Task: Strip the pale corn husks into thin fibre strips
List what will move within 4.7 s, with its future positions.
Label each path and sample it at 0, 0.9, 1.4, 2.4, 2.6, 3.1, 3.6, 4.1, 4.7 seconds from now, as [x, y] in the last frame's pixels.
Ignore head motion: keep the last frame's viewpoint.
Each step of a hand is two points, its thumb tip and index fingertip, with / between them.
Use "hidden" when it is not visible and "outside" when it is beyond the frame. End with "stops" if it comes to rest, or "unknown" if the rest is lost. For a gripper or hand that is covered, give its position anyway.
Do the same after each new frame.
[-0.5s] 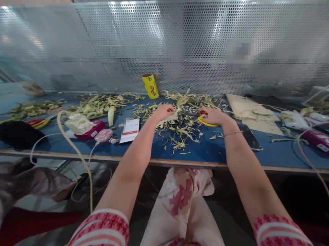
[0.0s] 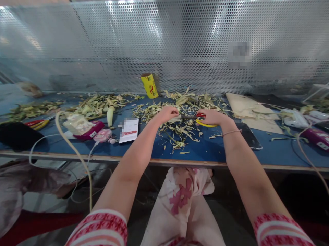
left hand: [178, 115]/[178, 116] [180, 115]/[180, 118] [180, 115]/[179, 118] [180, 121]/[179, 119] [177, 123]/[178, 120] [177, 118]/[178, 119] [181, 120]/[181, 122] stops

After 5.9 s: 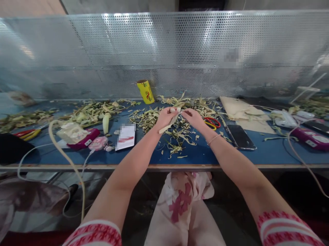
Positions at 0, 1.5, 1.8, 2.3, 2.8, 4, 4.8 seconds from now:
pale corn husk: [172, 120] [181, 126] [183, 125] [184, 124] [174, 120] [173, 124] [192, 115]
left hand: [181, 111]/[178, 111] [180, 113]/[179, 111] [183, 115]/[179, 111] [184, 112]/[181, 115] [176, 109]/[171, 111] [170, 106]/[169, 110] [193, 120]/[185, 124]
right hand: [181, 112]/[181, 113] [184, 112]/[186, 114] [179, 118]/[182, 117] [183, 114]/[185, 115] [181, 117]/[183, 116] [181, 121]/[182, 120] [197, 101]/[199, 103]

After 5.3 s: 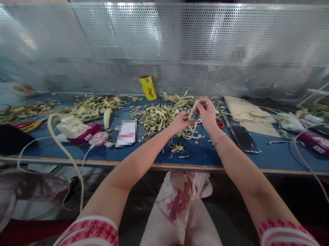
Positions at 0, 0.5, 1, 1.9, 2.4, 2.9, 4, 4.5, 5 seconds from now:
pale corn husk: [193, 111] [184, 113] [183, 112] [190, 111] [189, 112] [188, 114] [153, 102] [173, 104] [184, 112]
small clump of husk scraps: [178, 148] [178, 148] [178, 148] [178, 148] [178, 148] [178, 148] [177, 134] [175, 121] hidden
right hand: [196, 101]/[199, 103] [185, 111]/[188, 116] [184, 120]/[182, 121] [187, 114]/[190, 118] [186, 111]/[191, 114] [183, 114]/[188, 116] [176, 139]/[175, 137] [173, 124]/[173, 122] [184, 114]/[183, 111]

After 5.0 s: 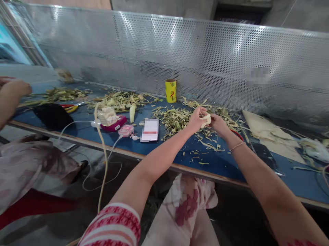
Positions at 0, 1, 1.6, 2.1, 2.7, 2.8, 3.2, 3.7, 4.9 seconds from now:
pale corn husk: [206, 120] [209, 124] [211, 123] [209, 124] [209, 126] [209, 127] [210, 121] [207, 124] [211, 123]
left hand: [208, 120]/[206, 112] [212, 134]/[214, 117] [208, 127]/[203, 115] [209, 122]/[204, 114] [206, 126]/[209, 121] [205, 127]/[209, 123] [209, 128]/[208, 123] [207, 124]/[207, 121] [205, 121]/[205, 120]
right hand: [206, 122]/[205, 119] [211, 119]/[208, 125] [210, 119]/[213, 122] [211, 119]/[211, 122] [213, 116]/[212, 124] [213, 117]/[212, 124] [216, 118]/[214, 118] [207, 122]/[210, 124] [207, 121]/[211, 122]

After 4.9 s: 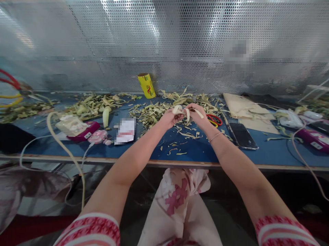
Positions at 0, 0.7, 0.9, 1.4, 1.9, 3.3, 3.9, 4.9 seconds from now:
pale corn husk: [187, 112] [187, 112] [188, 114] [187, 113] [190, 114] [190, 111] [169, 94] [168, 99]
left hand: [182, 111]/[182, 110] [189, 119]/[185, 108] [189, 120]/[187, 109] [186, 122]/[187, 108] [187, 111]/[189, 115] [187, 114]/[186, 115] [164, 98]/[165, 99] [163, 101]/[163, 101]
right hand: [181, 110]/[186, 111] [185, 110]/[186, 113] [186, 108]/[187, 113] [182, 109]/[186, 109] [186, 107]/[189, 106] [188, 109]/[189, 108] [188, 115]/[187, 111] [182, 122]/[179, 119]

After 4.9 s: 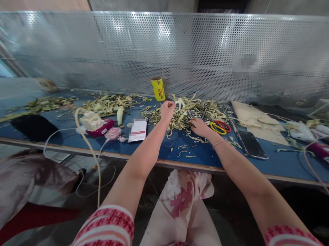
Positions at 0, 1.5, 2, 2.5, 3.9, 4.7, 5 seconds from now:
pale corn husk: [180, 103] [190, 110] [196, 121] [202, 120] [196, 107] [200, 108] [201, 109]
thin dark strip: hidden [199, 116] [201, 116] [199, 113] [190, 109] [193, 110] [193, 109]
left hand: [175, 104]/[175, 105] [186, 109]/[185, 110] [195, 119]/[196, 120] [198, 114]/[195, 115] [191, 103]/[189, 106] [191, 110]/[190, 109] [190, 109]/[189, 109]
right hand: [191, 126]/[188, 123] [197, 116]/[193, 117] [198, 116]/[196, 118] [200, 114]/[200, 115] [192, 113]/[193, 117] [190, 115]/[194, 113] [194, 112]/[195, 114]

